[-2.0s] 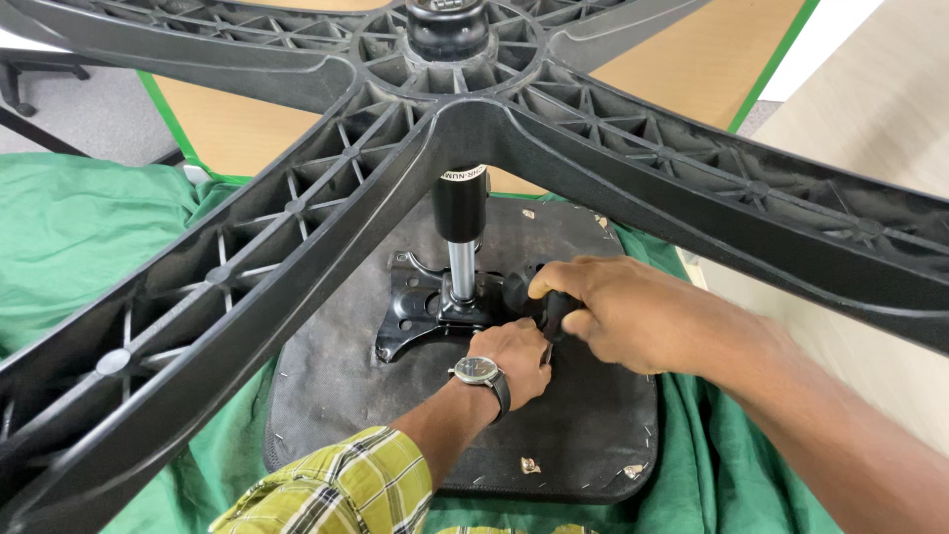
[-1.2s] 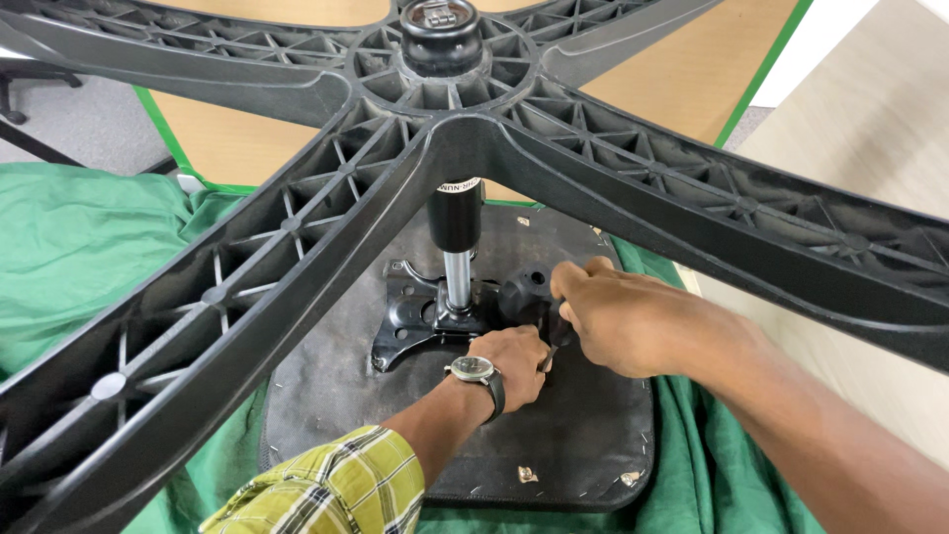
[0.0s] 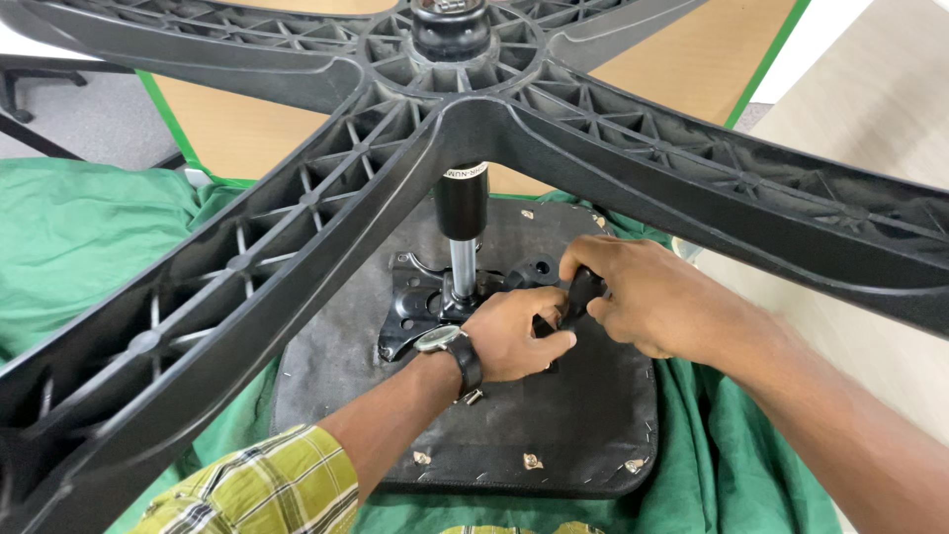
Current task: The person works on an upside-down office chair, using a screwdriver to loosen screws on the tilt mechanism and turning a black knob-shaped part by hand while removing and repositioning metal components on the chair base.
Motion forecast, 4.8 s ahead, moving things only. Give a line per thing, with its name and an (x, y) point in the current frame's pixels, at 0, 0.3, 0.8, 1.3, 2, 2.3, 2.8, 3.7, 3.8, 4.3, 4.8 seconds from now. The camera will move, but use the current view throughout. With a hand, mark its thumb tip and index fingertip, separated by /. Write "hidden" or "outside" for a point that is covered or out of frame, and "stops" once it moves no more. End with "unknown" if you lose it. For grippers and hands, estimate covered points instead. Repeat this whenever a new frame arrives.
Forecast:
black-handled screwdriver: (575, 304) (567, 306) (563, 323) (570, 310) (560, 317) (560, 311) (560, 310) (563, 303) (564, 304) (553, 309) (557, 297)
left hand: (565, 341)/(556, 323) (574, 340)/(553, 329) (590, 354)/(568, 325) (573, 348)/(559, 332) (566, 335)/(560, 312) (562, 329)/(564, 319) (572, 337)/(546, 320) (565, 331)/(557, 311) (563, 333)/(550, 316) (558, 347)/(563, 319) (562, 332)/(549, 325)
right hand: (586, 309)/(574, 281) (562, 317)/(569, 251) (566, 296)/(596, 289) (570, 329)/(568, 288) (561, 277)/(589, 282) (567, 296)/(587, 271) (551, 271)/(604, 297) (548, 286)/(570, 247) (553, 282)/(607, 291) (549, 308)/(574, 288) (557, 306)/(553, 268)

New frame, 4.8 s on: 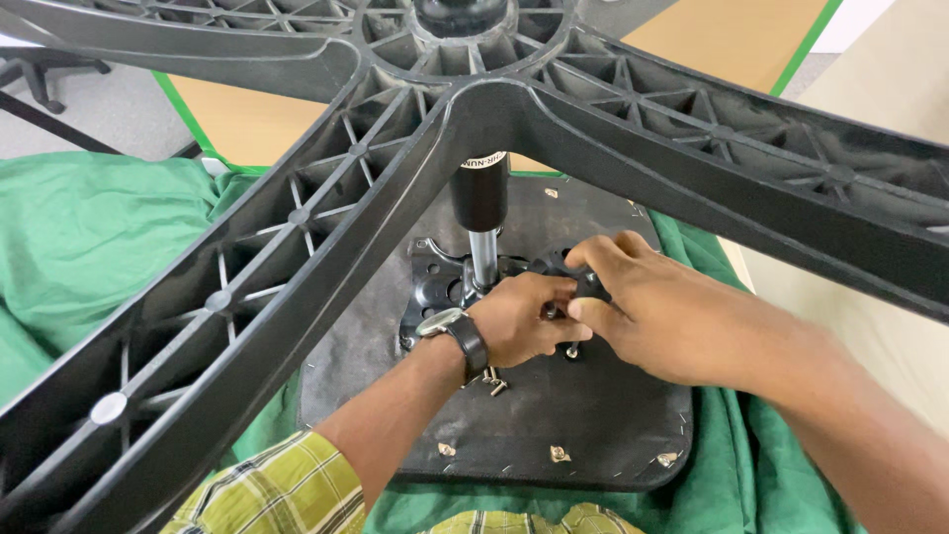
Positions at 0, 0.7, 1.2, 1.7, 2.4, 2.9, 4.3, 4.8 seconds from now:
left hand: (588, 331)/(574, 322) (576, 316)/(571, 296) (607, 313)/(569, 265) (584, 330)/(571, 322) (605, 336)/(563, 300) (587, 325)/(561, 305) (592, 339)/(565, 310) (606, 320)/(573, 303)
right hand: (582, 306)/(578, 263) (598, 283)/(587, 229) (555, 281)/(586, 241) (591, 300)/(578, 224) (568, 287)/(593, 263) (570, 302)/(594, 244) (587, 287)/(596, 245) (565, 298)/(577, 248)

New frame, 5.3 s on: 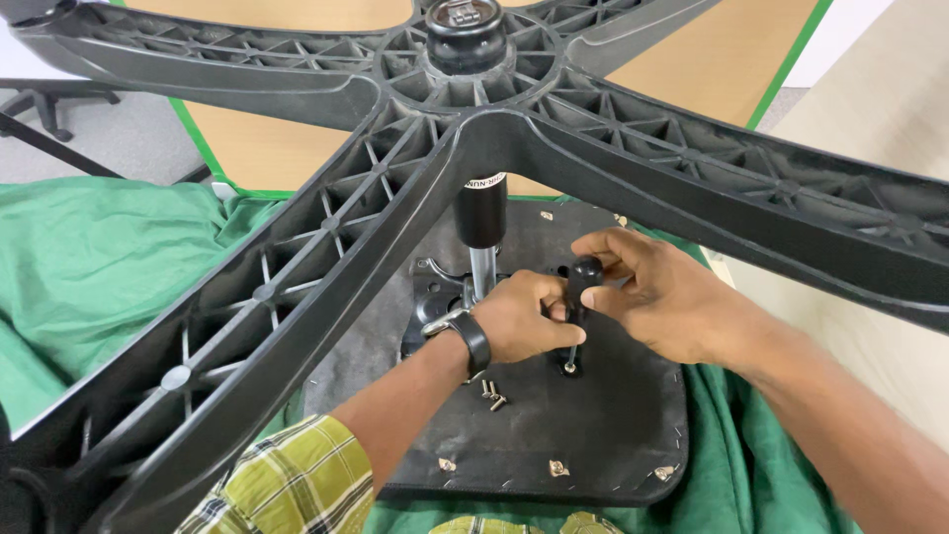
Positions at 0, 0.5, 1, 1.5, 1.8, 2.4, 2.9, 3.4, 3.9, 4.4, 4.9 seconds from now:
left hand: (584, 337)/(560, 326) (593, 325)/(565, 307) (578, 337)/(561, 320) (600, 335)/(569, 315) (603, 339)/(565, 313) (604, 328)/(577, 304) (581, 331)/(544, 323) (604, 328)/(576, 301) (584, 322)/(563, 325) (610, 330)/(572, 308) (579, 332)/(559, 329)
right hand: (588, 296)/(583, 252) (557, 311)/(575, 262) (587, 299)/(578, 252) (555, 306)/(572, 268) (578, 287)/(612, 250) (565, 303)/(572, 257) (583, 288)/(586, 241) (563, 295)/(570, 254) (591, 290)/(576, 245) (568, 300)/(577, 263) (584, 294)/(566, 248)

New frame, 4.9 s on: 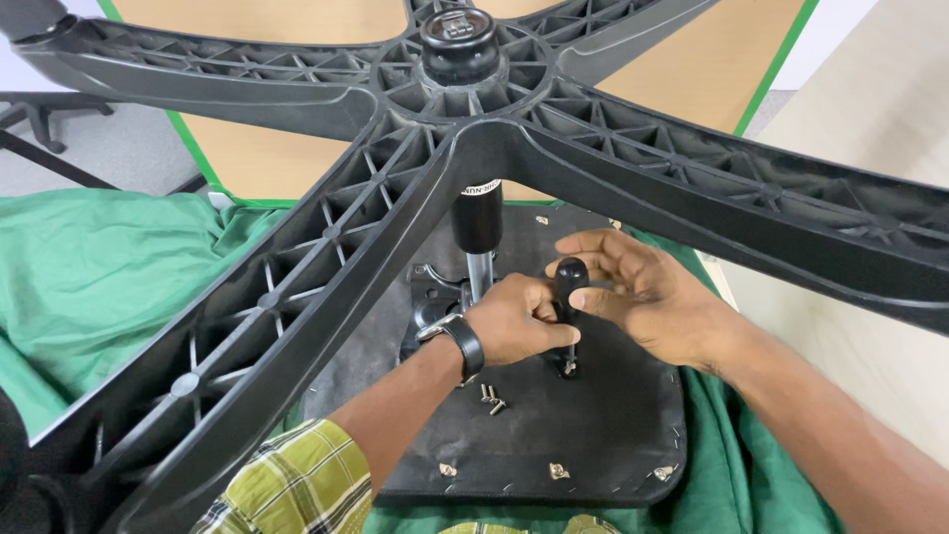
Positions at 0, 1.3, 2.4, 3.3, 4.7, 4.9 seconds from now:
black-handled screwdriver: (569, 300) (584, 302) (592, 301) (598, 306) (607, 300) (609, 300)
left hand: (574, 336)/(555, 334) (547, 379)/(543, 346) (573, 365)/(562, 357) (571, 362)/(560, 364) (585, 382)/(560, 362) (579, 373)/(556, 367)
right hand: (578, 299)/(560, 253) (577, 298)/(583, 265) (588, 297)/(597, 271) (592, 305)/(599, 274) (604, 284)/(615, 266) (606, 285)/(617, 267)

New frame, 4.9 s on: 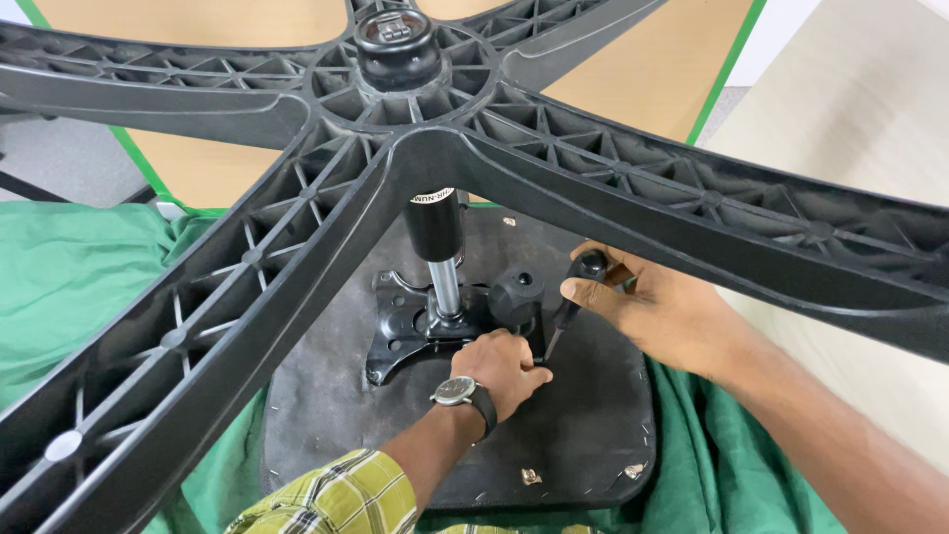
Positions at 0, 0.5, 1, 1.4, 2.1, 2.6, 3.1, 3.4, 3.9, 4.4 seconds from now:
right hand: (565, 289)/(578, 269) (564, 287)/(578, 266) (560, 292)/(571, 266) (562, 296)/(574, 272) (545, 304)/(565, 274) (550, 305)/(564, 273) (550, 307)/(565, 276) (548, 306)/(561, 272) (543, 312)/(604, 302) (582, 309)/(557, 268)

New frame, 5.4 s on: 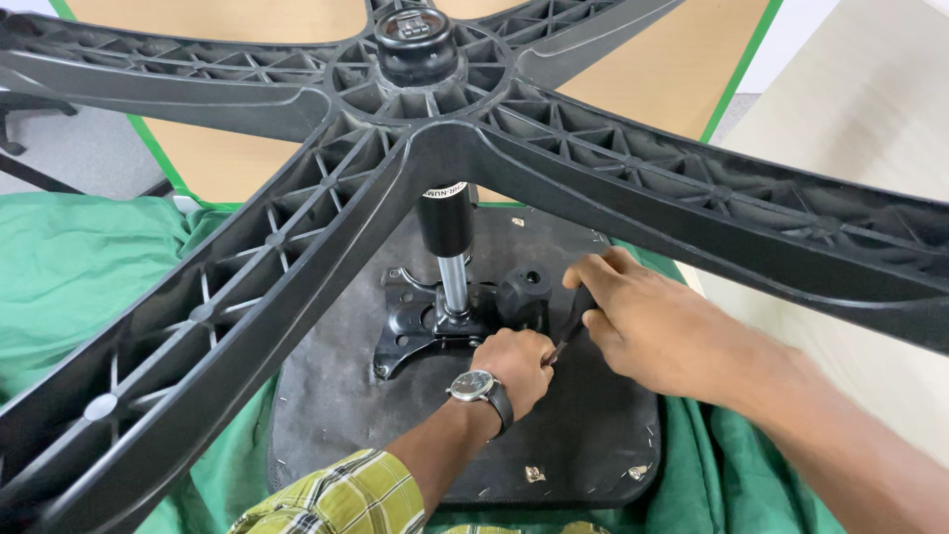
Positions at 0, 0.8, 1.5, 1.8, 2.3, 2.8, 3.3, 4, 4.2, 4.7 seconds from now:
black-handled screwdriver: (575, 316) (574, 325) (560, 312) (563, 322) (558, 314) (561, 323) (553, 311) (547, 310) (548, 310) (557, 321)
left hand: (549, 368)/(547, 366) (565, 365)/(551, 355) (549, 360)/(538, 318) (580, 356)/(552, 317) (556, 338)/(561, 309) (571, 358)/(546, 329) (559, 351)/(549, 314) (546, 345)/(548, 325) (558, 353)/(542, 323) (565, 348)/(545, 329)
right hand: (593, 322)/(577, 275) (551, 297)/(630, 307) (565, 307)/(584, 277) (545, 296)/(615, 290) (585, 315)/(549, 292) (538, 300)/(611, 302) (566, 301)/(547, 272) (570, 335)/(539, 277) (559, 317)/(543, 270) (537, 319)/(597, 297)

